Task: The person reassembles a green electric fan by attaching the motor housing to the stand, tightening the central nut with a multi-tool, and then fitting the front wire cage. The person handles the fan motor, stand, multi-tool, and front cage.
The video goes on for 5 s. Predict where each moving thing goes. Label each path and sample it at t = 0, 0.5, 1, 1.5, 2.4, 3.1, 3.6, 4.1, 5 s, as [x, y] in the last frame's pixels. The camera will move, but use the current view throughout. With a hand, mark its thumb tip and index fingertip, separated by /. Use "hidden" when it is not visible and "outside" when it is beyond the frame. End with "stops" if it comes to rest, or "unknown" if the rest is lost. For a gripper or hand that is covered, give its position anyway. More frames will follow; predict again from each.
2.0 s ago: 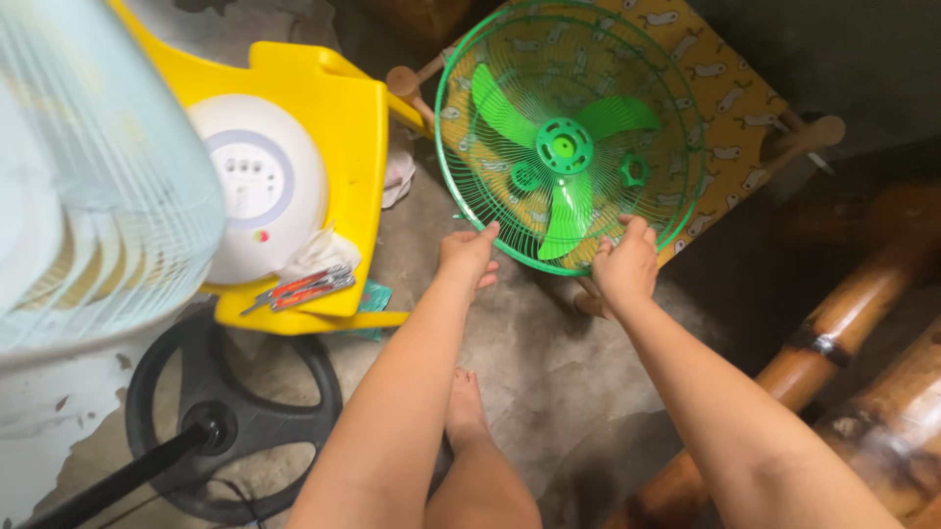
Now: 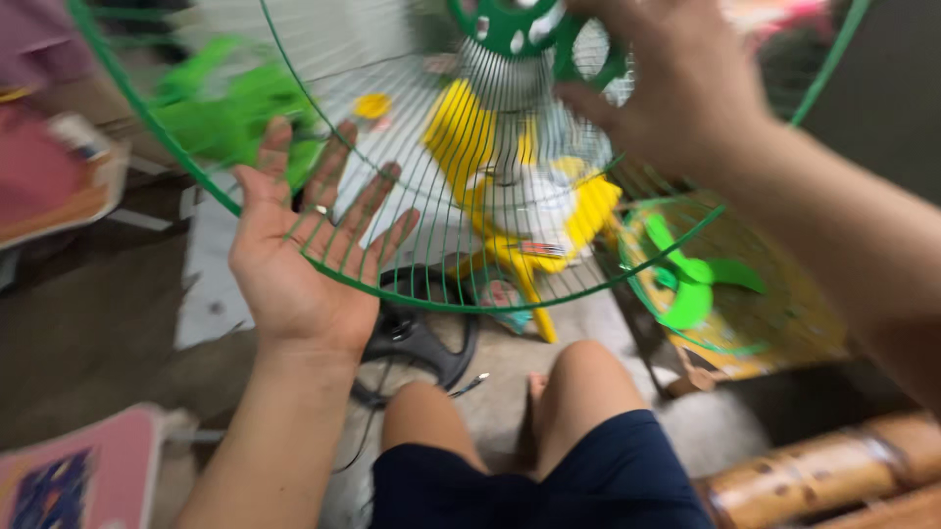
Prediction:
green wire fan cage with slotted hub: [507, 15] [372, 173] [402, 177] [413, 223] [417, 268] [420, 252] [404, 126] [426, 118] [479, 101]
green plastic lock nut: hidden [492, 170] [564, 274] [568, 291] hidden [472, 201] [449, 225] [407, 189] [305, 102]
crumpled white wipe: [556, 223] [556, 223] [556, 223] [556, 223] [587, 263] [456, 184] [425, 195] [396, 220] [296, 116]
left hand: [236, 166]/[289, 118] [215, 297]/[231, 262] [309, 285]/[285, 252] [352, 287]/[332, 256] [364, 303]/[350, 281] [346, 320]/[327, 288] [226, 266]/[228, 230] [221, 251]/[232, 221] [268, 213]/[285, 182]

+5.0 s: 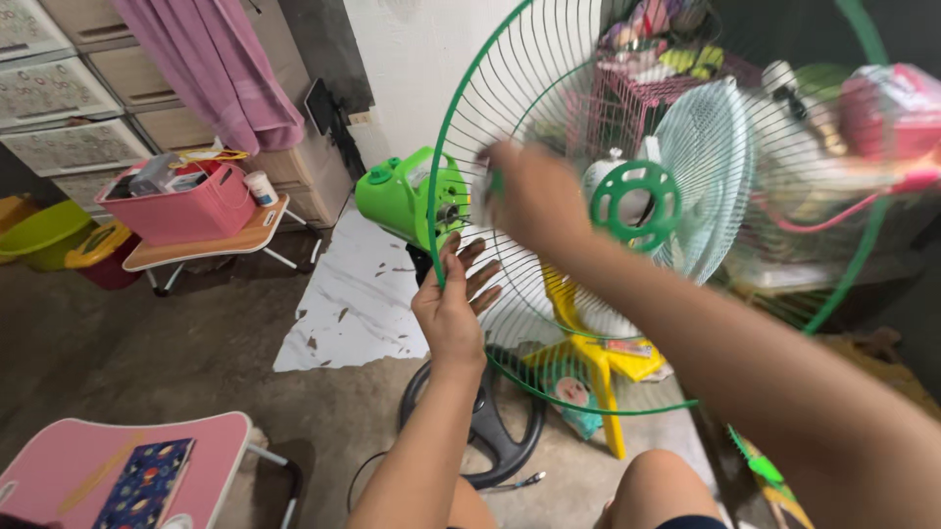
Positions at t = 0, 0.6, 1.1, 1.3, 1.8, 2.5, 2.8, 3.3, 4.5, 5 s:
green wire fan cage with slotted hub: [635, 207] [577, 184] [580, 183] [589, 182] [586, 194] [568, 194] [580, 222] [596, 214] [623, 105] [613, 156]
green plastic lock nut: [496, 182] hidden hidden hidden hidden hidden hidden [929, 81] hidden [716, 5]
crumpled white wipe: [485, 191] [675, 146] [499, 298] [539, 182] [544, 275] [698, 244] [739, 20] [895, 42] [606, 161] outside
left hand: [451, 256]/[461, 235] [393, 254]/[406, 238] [394, 271]/[408, 252] [399, 272]/[411, 253] [401, 277]/[410, 255] [390, 284]/[396, 260] [397, 290]/[404, 268] [397, 261]/[411, 252] [390, 211]/[436, 222] [374, 244]/[414, 263]
right hand: [493, 192]/[491, 160] [697, 158]/[683, 135] [526, 277]/[498, 272] [577, 200]/[569, 180] [581, 265]/[558, 256] [733, 229]/[716, 217] [778, 48]/[762, 41] [855, 105]/[844, 74] [664, 160]/[644, 108] outside

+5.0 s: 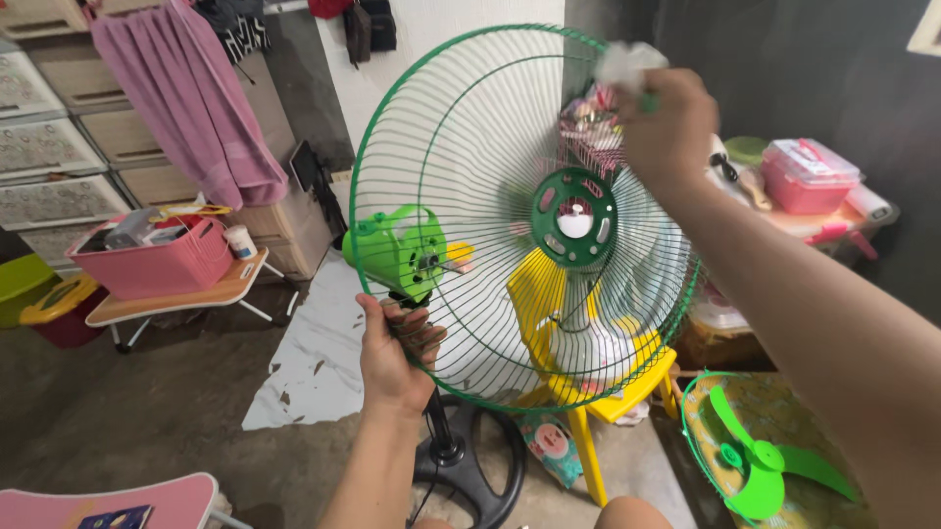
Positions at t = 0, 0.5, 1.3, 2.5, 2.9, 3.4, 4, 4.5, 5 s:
green wire fan cage with slotted hub: [573, 217] [545, 219] [571, 331] [515, 391] [521, 394] [616, 371] [611, 311] [465, 307] [431, 299]
green plastic lock nut: [647, 101] [634, 232] [621, 365] hidden [641, 352] hidden hidden [627, 255] [576, 315]
crumpled white wipe: [628, 66] [578, 292] [599, 348] [576, 363] hidden hidden hidden [568, 350] [568, 350]
green fan motor on black stand: [397, 251] [397, 251] [397, 251] [397, 251] [397, 251] [397, 251] [397, 267] [384, 259] [352, 272]
left hand: [359, 299]/[396, 315] [350, 304]/[388, 320] [516, 352]/[507, 357] [521, 444]/[505, 447] [558, 505]/[546, 493] [450, 379]/[407, 359] [432, 322]/[369, 292] [415, 339]/[392, 314] [368, 364]/[345, 342]
right hand: [616, 96]/[633, 89] [604, 291]/[581, 279] [599, 356]/[600, 353] [594, 348]/[578, 362] [611, 321]/[607, 333] [719, 311]/[702, 292] [675, 267]/[666, 240] [627, 252]/[609, 228] [574, 309]/[570, 275]

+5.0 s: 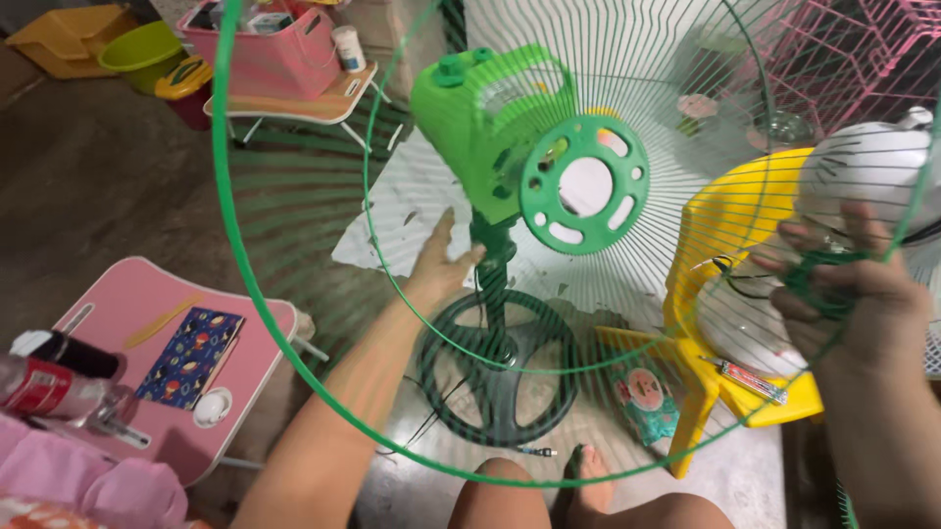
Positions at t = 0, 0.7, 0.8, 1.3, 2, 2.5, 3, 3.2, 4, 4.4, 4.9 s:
green wire fan cage with slotted hub: [584, 185] [511, 184] [511, 182] [520, 213] [548, 220] [535, 176] [530, 176] [560, 199] [548, 235] [547, 217] [527, 183]
green plastic lock nut: [828, 282] [706, 292] [701, 298] [690, 360] [671, 370] [645, 386] [655, 385] [693, 371] [766, 316] [732, 301] [704, 253]
left hand: [476, 243]/[454, 206] [204, 253]/[253, 211] [189, 244]/[247, 202] [200, 207]/[250, 170] [280, 185]/[309, 154] [220, 206]/[257, 166] [264, 275]/[290, 226] [303, 283]/[314, 222] [272, 256]/[334, 237] [281, 213]/[342, 206] [265, 212]/[322, 192]
right hand: [832, 274]/[853, 211] [713, 284]/[727, 232] [703, 284]/[719, 235] [681, 326]/[664, 314] [663, 340]/[652, 319] [635, 354]/[621, 329] [656, 349]/[636, 323] [703, 339]/[685, 311] [774, 278]/[750, 260] [741, 257]/[720, 241] [716, 206]/[694, 197]

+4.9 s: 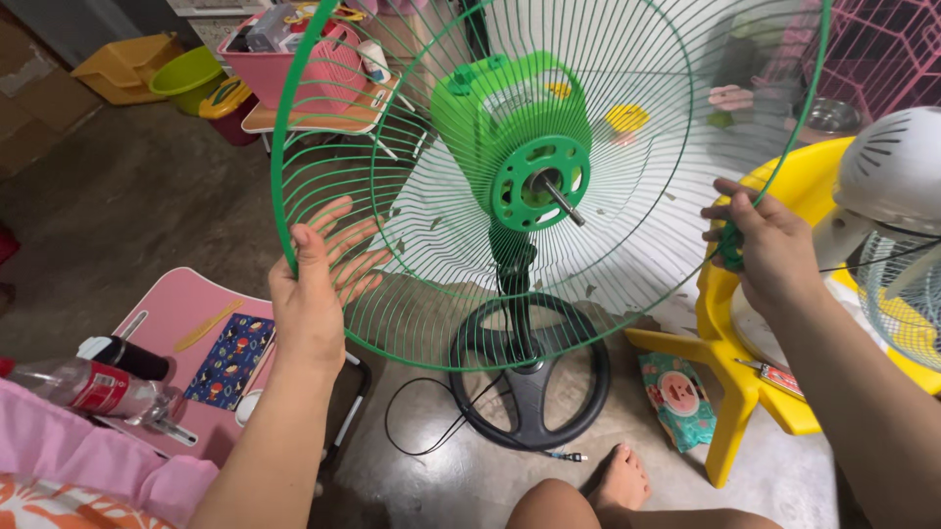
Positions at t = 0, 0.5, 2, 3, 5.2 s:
green wire fan cage with slotted hub: [541, 184] [538, 178] [552, 193] [552, 214] [549, 181]
green plastic lock nut: [731, 245] [723, 238] [758, 266] [602, 372] [547, 353]
left hand: [295, 224]/[346, 203] [296, 223]/[344, 199] [312, 203]/[357, 204] [471, 50]/[455, 41] [422, 30]/[430, 7]
right hand: [740, 196]/[718, 188] [734, 187]/[712, 179] [763, 214]/[740, 207] [598, 335]/[581, 331] [549, 314]/[535, 310]

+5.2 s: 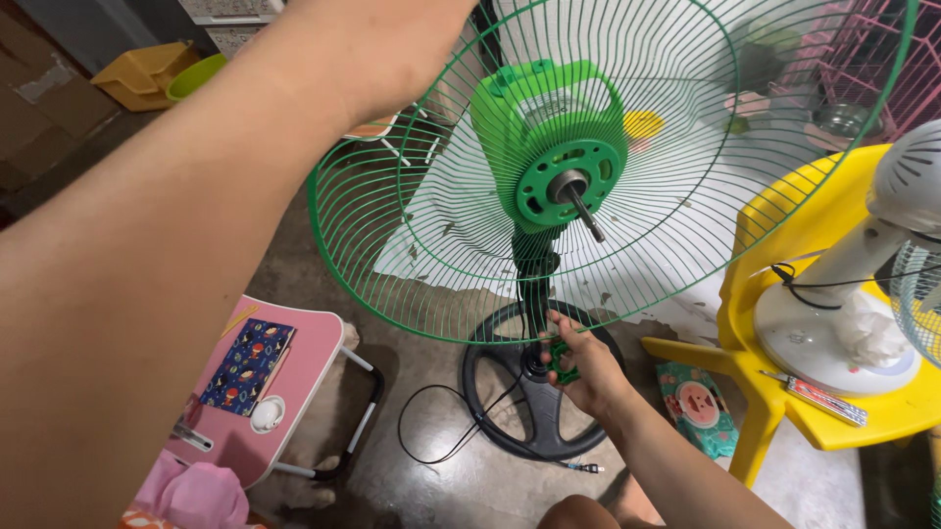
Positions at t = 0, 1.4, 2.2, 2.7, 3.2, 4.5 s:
green wire fan cage with slotted hub: [566, 184] [563, 186] [571, 180] [568, 181] [565, 181] [652, 242]
green plastic lock nut: [562, 360] [538, 372] [545, 356] [549, 366] [625, 337] [679, 368]
right hand: [564, 319]/[549, 315] [543, 329]/[528, 323] [547, 318]/[532, 320] [544, 325]/[528, 331] [631, 297]/[624, 293] [691, 328]/[677, 317]

